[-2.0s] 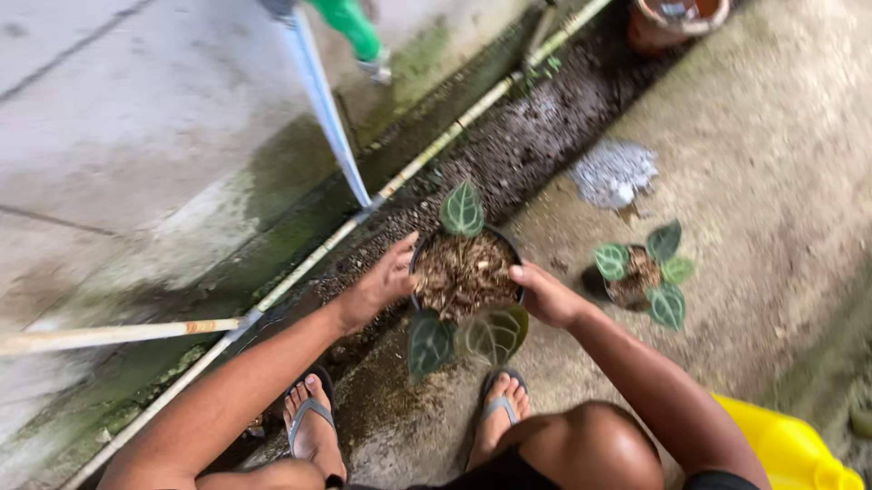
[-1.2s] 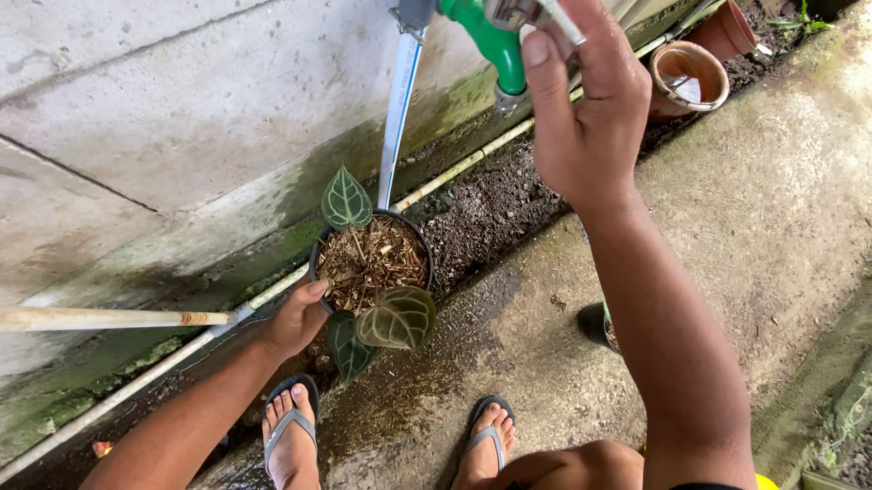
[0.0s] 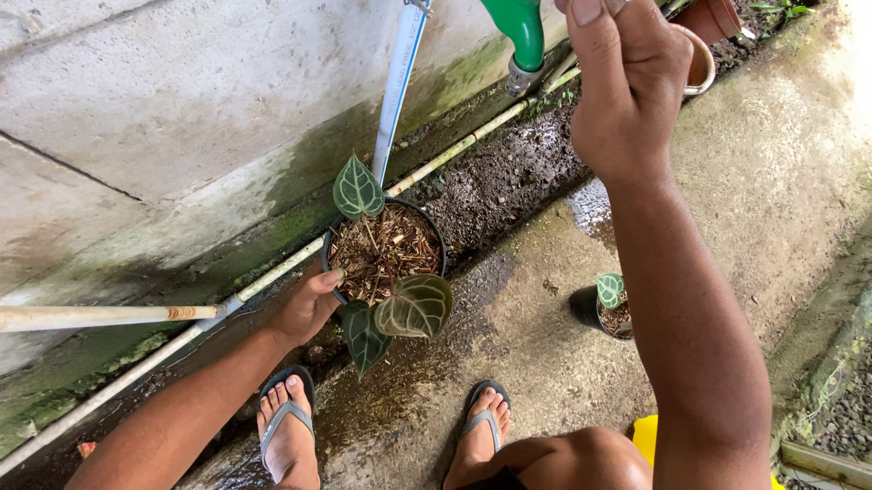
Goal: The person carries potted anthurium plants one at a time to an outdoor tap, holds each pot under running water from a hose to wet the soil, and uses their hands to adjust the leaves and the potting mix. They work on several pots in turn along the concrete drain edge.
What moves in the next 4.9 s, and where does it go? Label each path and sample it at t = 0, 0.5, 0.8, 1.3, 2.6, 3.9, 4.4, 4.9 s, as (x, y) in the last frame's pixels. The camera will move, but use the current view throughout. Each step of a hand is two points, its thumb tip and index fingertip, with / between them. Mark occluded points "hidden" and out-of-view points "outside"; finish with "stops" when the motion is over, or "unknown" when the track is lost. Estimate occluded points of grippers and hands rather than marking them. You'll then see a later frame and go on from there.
anthurium in black pot: (386, 255) (381, 251) (379, 251) (378, 252) (377, 254) (427, 218) (430, 227) (420, 227)
left hand: (331, 277)/(351, 264) (328, 271)/(349, 253) (326, 273)/(344, 257) (325, 270)/(350, 261) (322, 275)/(346, 276) (385, 208)/(387, 187) (390, 219)/(391, 196) (372, 231)/(371, 213)
right hand: (588, 6)/(563, 2) outside outside outside outside (422, 155)/(416, 164) (407, 152)/(399, 154) (419, 158)/(415, 163)

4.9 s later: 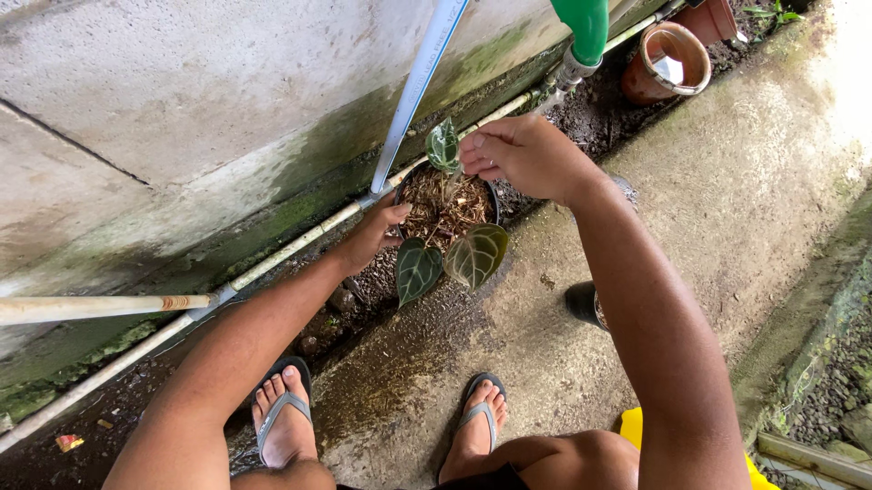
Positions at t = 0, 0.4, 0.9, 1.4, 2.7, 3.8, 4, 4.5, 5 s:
anthurium in black pot: (446, 208) (440, 211) (443, 216) (466, 216) (468, 215) (426, 209) (422, 208) (429, 209) (433, 204)
left hand: (402, 209)/(393, 191) (401, 228)/(387, 194) (407, 228)/(401, 192) (436, 185)/(429, 166) (441, 192)/(436, 178) (398, 236)/(371, 193) (396, 233)/(366, 190) (400, 232)/(370, 190) (405, 228)/(375, 183)
right hand: (473, 140)/(463, 145) (473, 148)/(462, 153) (477, 159)/(463, 166) (472, 154)/(455, 161) (474, 145)/(463, 147) (473, 152)/(461, 160) (476, 151)/(463, 161) (482, 150)/(467, 156) (481, 161)/(467, 168)

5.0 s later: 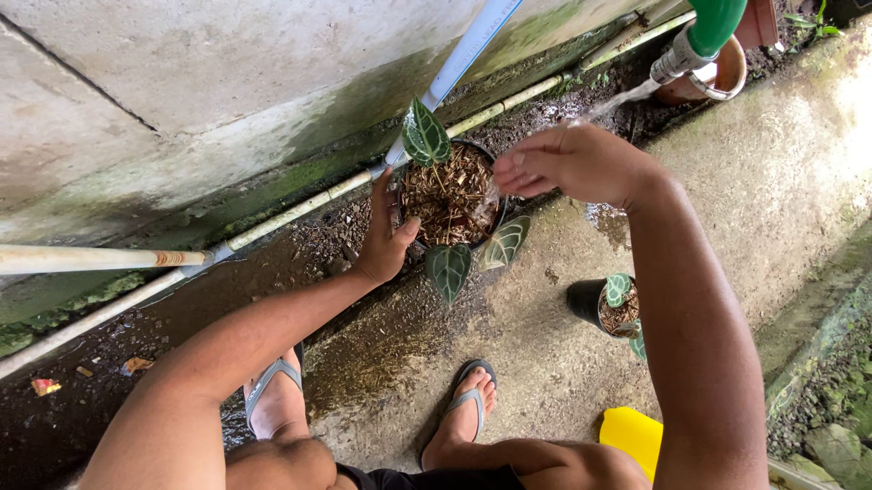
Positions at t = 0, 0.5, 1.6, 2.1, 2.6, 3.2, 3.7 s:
anthurium in black pot: (450, 195) (457, 191) (473, 216) (477, 210) (480, 208) (480, 198) (482, 199)
left hand: (417, 218)/(387, 164) (421, 213)/(391, 167) (434, 228)/(421, 194) (437, 215)/(428, 185) (445, 210)/(440, 184) (443, 199)/(439, 175) (446, 200)/(440, 178)
right hand: (516, 157)/(497, 162) (521, 157)/(504, 162) (515, 138)/(496, 142) (524, 143)/(505, 146) (525, 142)/(507, 146) (533, 159)/(518, 163) (522, 154)/(507, 157)

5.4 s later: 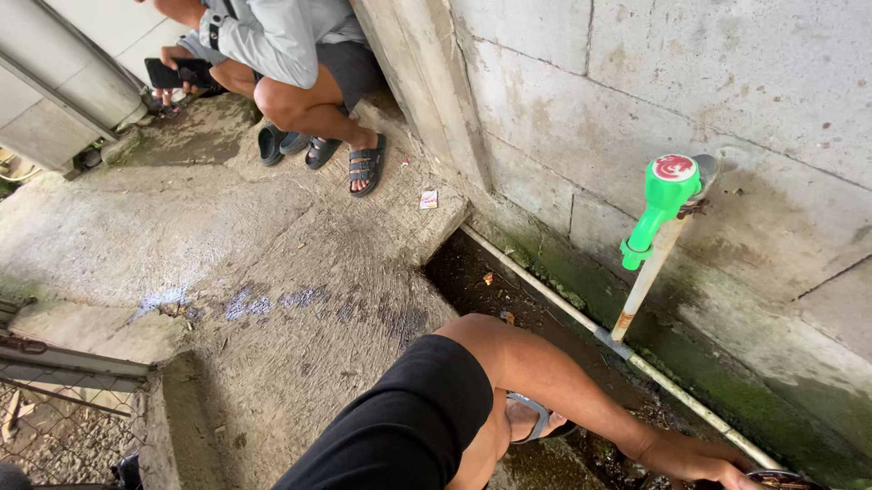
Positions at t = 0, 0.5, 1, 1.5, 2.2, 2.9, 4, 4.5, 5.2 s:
anthurium in black pot: (779, 480) (786, 469) (799, 477) (811, 485) outside outside outside outside outside
left hand: (739, 467)/(760, 479) (766, 472)/(783, 478) (769, 483)/(819, 473) (786, 481)/(813, 486) outside outside outside outside outside

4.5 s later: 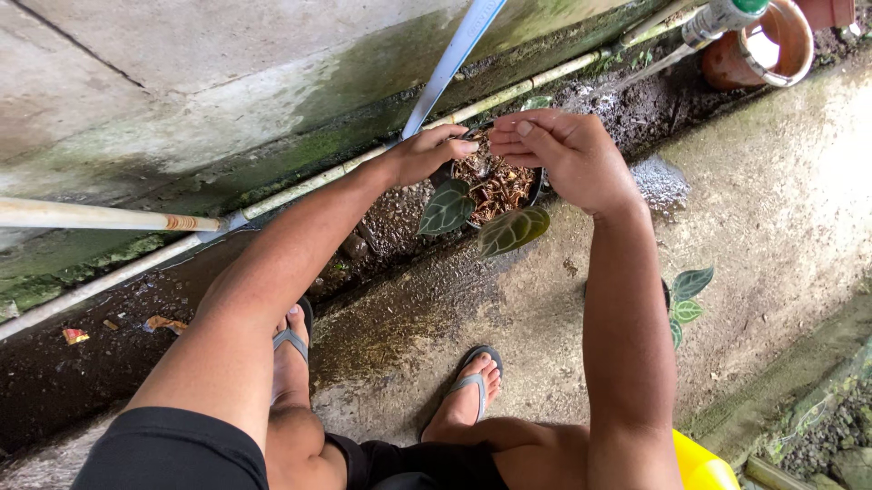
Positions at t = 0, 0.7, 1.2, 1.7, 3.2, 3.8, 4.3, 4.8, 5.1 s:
anthurium in black pot: (493, 180) (487, 170) (476, 176) (477, 178) (467, 196) (477, 200) (444, 213) (441, 190) (447, 186)
left hand: (477, 147)/(470, 128) (472, 140)/(466, 119) (448, 163)/(447, 128) (445, 178)/(424, 129) (429, 200)/(429, 162) (443, 222)/(431, 184) (397, 235)/(407, 234) (399, 215)/(404, 209) (407, 215)/(405, 202)
right hand: (519, 126)/(498, 126) (519, 120)/(500, 116) (519, 130)/(500, 129) (511, 122)/(490, 122) (538, 117)/(516, 113) (521, 235)/(518, 231) (491, 208)/(486, 187) (515, 141)/(510, 127) (528, 104)/(502, 104)

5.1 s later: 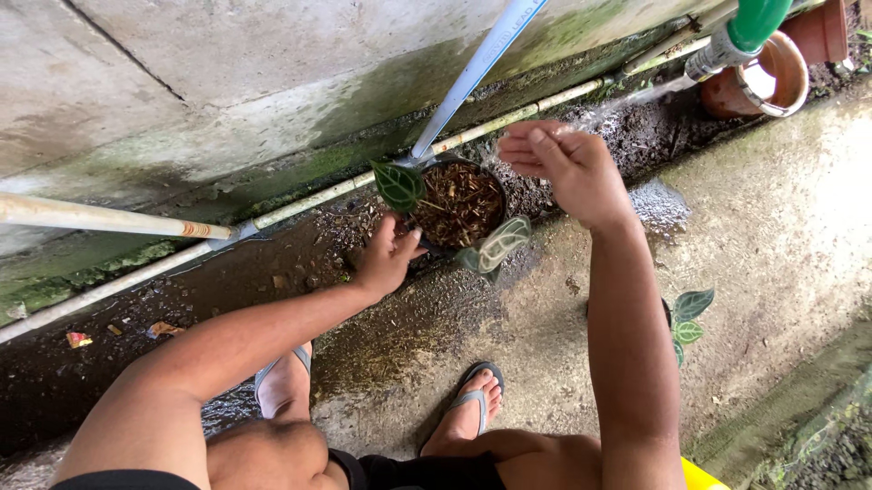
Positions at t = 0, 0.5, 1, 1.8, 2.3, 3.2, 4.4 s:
anthurium in black pot: (455, 206) (460, 196) (457, 192) (467, 197) (460, 190) (468, 197) (489, 215)
left hand: (416, 233)/(414, 219) (425, 230)/(411, 200) (424, 226)/(414, 202) (431, 229)/(421, 197) (423, 219)/(414, 194) (431, 222)/(425, 206) (448, 236)/(442, 217)
right hand: (537, 134)/(512, 133) (532, 140)/(511, 146) (538, 151)/(516, 157) (529, 141)/(510, 140) (528, 142)/(508, 142) (529, 151)/(510, 152) (525, 143)/(504, 139)

